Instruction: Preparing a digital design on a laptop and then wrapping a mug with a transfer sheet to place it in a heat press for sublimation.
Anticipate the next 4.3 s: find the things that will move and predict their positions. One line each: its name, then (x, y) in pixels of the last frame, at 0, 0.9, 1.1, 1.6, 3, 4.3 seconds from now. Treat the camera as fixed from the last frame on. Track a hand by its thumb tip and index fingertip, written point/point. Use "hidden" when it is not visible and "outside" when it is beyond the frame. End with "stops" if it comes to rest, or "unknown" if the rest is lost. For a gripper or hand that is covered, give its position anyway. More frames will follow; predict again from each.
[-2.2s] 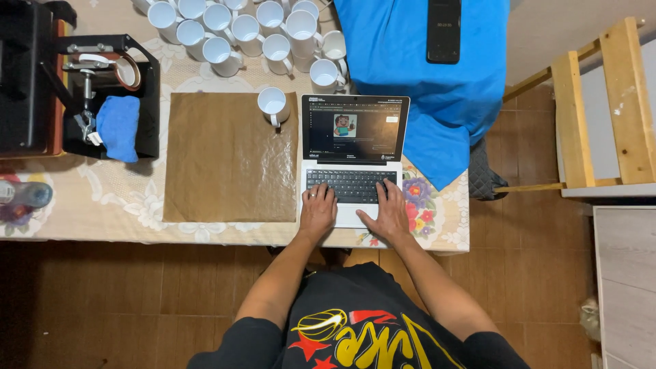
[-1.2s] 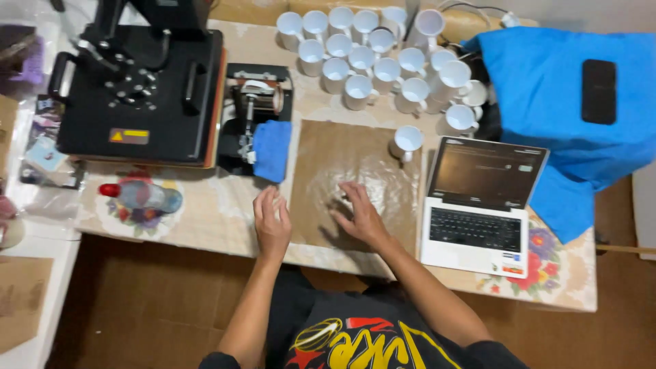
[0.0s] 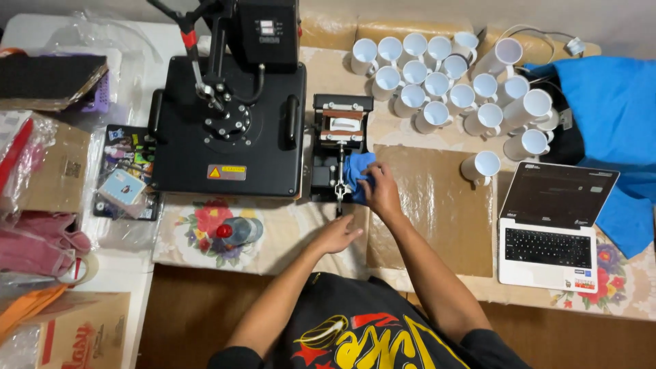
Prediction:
blue cloth: (358, 174) (364, 127) (393, 152) (408, 211) (456, 187) (481, 238)
white mug: (344, 125) (341, 125) (377, 145) (400, 193) (442, 167) (459, 167)
brown and white wrap sheet: hidden (336, 127) (370, 138) (394, 161) (393, 214) (397, 217)
left hand: (363, 230)/(354, 215) (351, 224)/(348, 219) (354, 223)/(352, 217) (403, 193)/(391, 169) (376, 226)/(376, 216) (390, 216)/(387, 206)
right hand: (360, 176)/(364, 169) (365, 134)/(368, 122) (393, 161)/(399, 147) (401, 221)/(414, 206) (445, 201)/(452, 201) (529, 141)/(557, 128)

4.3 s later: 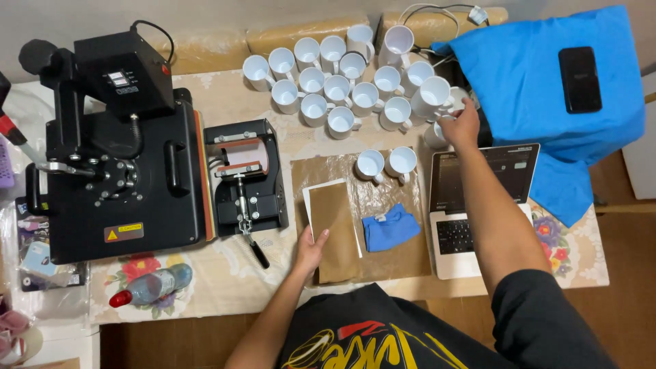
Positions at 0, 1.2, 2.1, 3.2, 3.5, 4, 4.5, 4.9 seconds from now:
white mug: (432, 96) (318, 238) (296, 248) (315, 229) (308, 224) (310, 218) (313, 215) (321, 215)
brown and white wrap sheet: (333, 228) (315, 248) (301, 258) (318, 239) (312, 235) (313, 227) (318, 225) (324, 224)
left hand: (325, 229)/(321, 219) (304, 226)/(314, 210) (304, 236)/(303, 224) (328, 231)/(317, 201) (332, 234)/(300, 195) (325, 234)/(295, 194) (328, 222)/(314, 187) (330, 211)/(326, 186)
right hand: (439, 120)/(462, 100) (327, 250)/(337, 235) (313, 245)/(319, 240) (319, 245)/(335, 243) (321, 237)/(333, 235) (326, 232)/(338, 226) (326, 227)/(342, 217) (333, 222)/(350, 211)

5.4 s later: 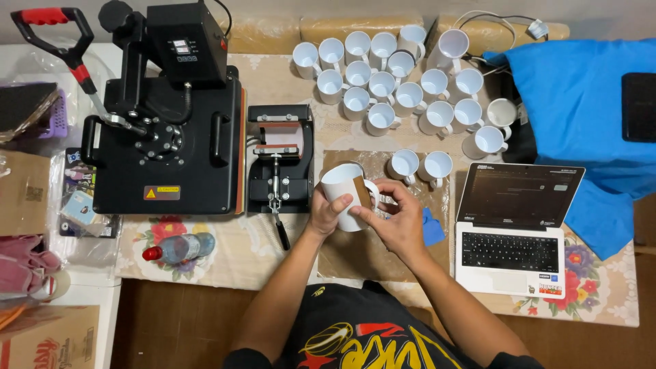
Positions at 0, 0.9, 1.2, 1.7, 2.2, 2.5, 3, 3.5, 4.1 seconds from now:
white mug: (347, 194) (320, 174) (315, 161) (317, 140) (303, 139) (288, 138) (265, 139) (261, 135) (267, 131)
brown and white wrap sheet: (350, 203) (317, 184) (313, 171) (312, 140) (295, 139) (281, 139) (261, 140) (257, 138) (265, 134)
black mug press lever: (283, 235) (283, 235) (283, 235) (283, 235) (283, 232) (289, 230) (290, 237) (259, 228) (269, 152)
left hand: (353, 192)/(348, 171) (233, 77)/(197, 55) (232, 80)/(199, 59) (253, 169)/(237, 157) (299, 233)/(282, 223) (304, 232)/(291, 226) (300, 238)/(292, 235) (268, 232)/(257, 218) (276, 140)/(276, 142)
right hand: (354, 206)/(373, 193) (329, 190)/(347, 189) (326, 176)/(343, 171) (333, 150)/(334, 142) (326, 146)/(319, 138) (310, 144)/(307, 137) (280, 138)/(280, 139) (280, 139)/(277, 128) (328, 190)/(329, 181)

